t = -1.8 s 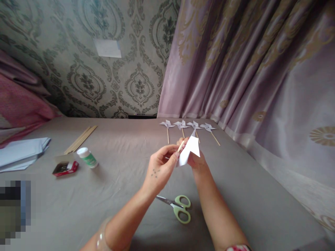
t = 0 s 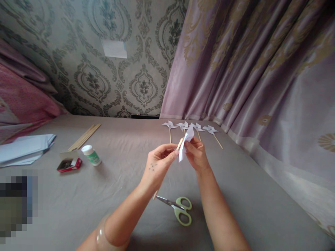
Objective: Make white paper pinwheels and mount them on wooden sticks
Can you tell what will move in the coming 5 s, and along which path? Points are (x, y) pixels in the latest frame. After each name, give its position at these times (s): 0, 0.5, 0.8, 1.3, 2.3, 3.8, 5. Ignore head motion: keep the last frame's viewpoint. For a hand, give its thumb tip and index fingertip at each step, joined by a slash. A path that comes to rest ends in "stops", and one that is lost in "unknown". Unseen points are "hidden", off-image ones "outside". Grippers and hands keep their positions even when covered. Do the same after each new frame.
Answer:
white paper pinwheel: (185, 142) (194, 148) (195, 149) (192, 149) (163, 129) (169, 114) (184, 138)
wooden stick: (170, 165) (180, 155) (181, 155) (180, 155) (157, 161) (167, 137) (176, 144)
left hand: (182, 152)/(180, 148) (186, 157)/(185, 154) (184, 158)/(186, 156) (183, 158)/(184, 155) (162, 141)/(158, 139) (170, 151)/(169, 150) (173, 161)/(170, 160)
right hand: (184, 143)/(184, 140) (191, 146)/(188, 144) (191, 146)/(189, 146) (188, 149)/(187, 147) (168, 153)/(167, 153) (164, 158)/(166, 162) (186, 145)/(182, 145)

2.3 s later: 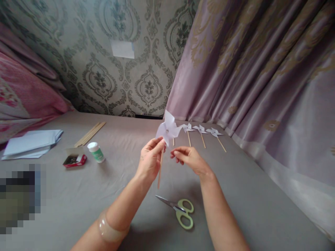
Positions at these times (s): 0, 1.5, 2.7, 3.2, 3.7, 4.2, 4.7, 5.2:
white paper pinwheel: (168, 130) (174, 115) (188, 140) (182, 151) (182, 150) (189, 140) (194, 137) (190, 141)
wooden stick: (161, 161) (172, 138) (179, 145) (175, 144) (172, 144) (170, 141) (169, 143) (167, 141)
left hand: (168, 141)/(163, 139) (175, 152)/(173, 151) (176, 162)/(173, 161) (174, 160)/(171, 160) (172, 159)/(169, 159) (171, 156)/(169, 154) (173, 160)/(170, 158) (168, 151)/(169, 149)
right hand: (172, 154)/(171, 154) (167, 159)/(169, 163) (190, 147)/(186, 147) (196, 151)/(192, 147) (190, 154)/(183, 147) (190, 144)/(188, 143) (192, 145)/(194, 142) (191, 141)/(190, 141)

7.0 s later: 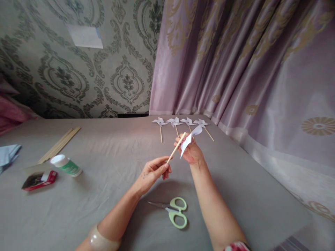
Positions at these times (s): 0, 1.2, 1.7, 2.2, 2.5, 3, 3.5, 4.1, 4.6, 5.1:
white paper pinwheel: (189, 139) (188, 139) (187, 138) (179, 132) (177, 132) (175, 135) (162, 140) (157, 146) (158, 148) (175, 132)
wooden stick: (174, 151) (175, 152) (175, 150) (167, 156) (167, 155) (165, 157) (159, 165) (156, 169) (157, 169) (165, 156)
left hand: (169, 165)/(173, 158) (169, 166)/(174, 158) (170, 166)/(173, 158) (167, 165)/(170, 159) (167, 165)/(170, 159) (168, 164)/(169, 160) (160, 149)/(158, 141) (159, 152)/(160, 148) (159, 153)/(160, 150) (167, 159)/(165, 156)
right hand: (187, 140)/(187, 140) (186, 140)/(187, 143) (184, 140)/(185, 139) (178, 135)/(177, 131) (176, 134)/(176, 132) (174, 135)/(173, 136) (161, 142)/(161, 143) (157, 149)/(157, 146) (157, 151)/(156, 148) (174, 134)/(173, 135)

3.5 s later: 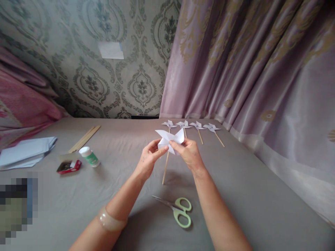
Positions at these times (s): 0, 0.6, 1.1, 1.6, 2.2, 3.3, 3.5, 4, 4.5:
white paper pinwheel: (171, 140) (166, 145) (167, 146) (183, 133) (184, 131) (180, 129) stops
wooden stick: (167, 162) (164, 165) (164, 166) (173, 156) (175, 151) (172, 150) stops
left hand: (169, 148)/(167, 141) (167, 150)/(169, 147) (167, 151)/(169, 149) (174, 158)/(173, 155) (175, 164)/(174, 166) (173, 162)/(173, 163) stops
right hand: (170, 141)/(169, 142) (166, 147)/(166, 145) (166, 149)/(165, 147) (182, 135)/(181, 136) (189, 132)/(186, 133) (180, 147)/(176, 146) (189, 140)/(188, 134) stops

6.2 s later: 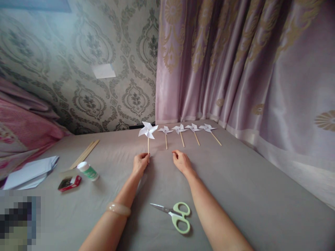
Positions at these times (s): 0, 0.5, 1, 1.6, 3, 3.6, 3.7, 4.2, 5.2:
white paper pinwheel: (148, 130) (160, 131) (170, 136) (170, 137) (151, 131) (152, 131) (152, 131) (151, 131) (150, 133)
wooden stick: (149, 146) (159, 150) (166, 154) (166, 155) (150, 140) (151, 140) (151, 140) (150, 140) (150, 144)
left hand: (151, 154)/(152, 156) (162, 158)/(162, 162) (167, 164)/(168, 167) (167, 164)/(167, 168) (149, 148)/(151, 150) (150, 147)/(150, 147) (150, 147)/(150, 147) (149, 147)/(150, 147) (150, 154)/(148, 155)
right hand: (174, 154)/(172, 153) (170, 147)/(168, 149) (172, 145)/(173, 150) (179, 141)/(178, 146) (174, 147)/(173, 153) stops

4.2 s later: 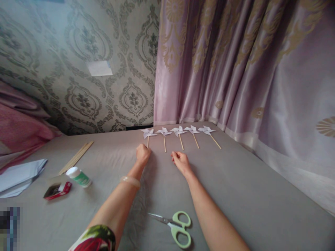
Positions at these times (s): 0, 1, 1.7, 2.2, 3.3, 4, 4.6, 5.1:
left hand: (147, 150)/(148, 150) (147, 158)/(146, 158) (135, 187)/(137, 186) (130, 184)/(132, 190) (67, 177)/(73, 187) outside/(2, 193) (36, 179)/(24, 185) (24, 184)/(20, 185)
right hand: (172, 151)/(171, 157) (172, 152)/(171, 158) (172, 155)/(171, 159) (170, 165)/(169, 164) (172, 172)/(171, 170) stops

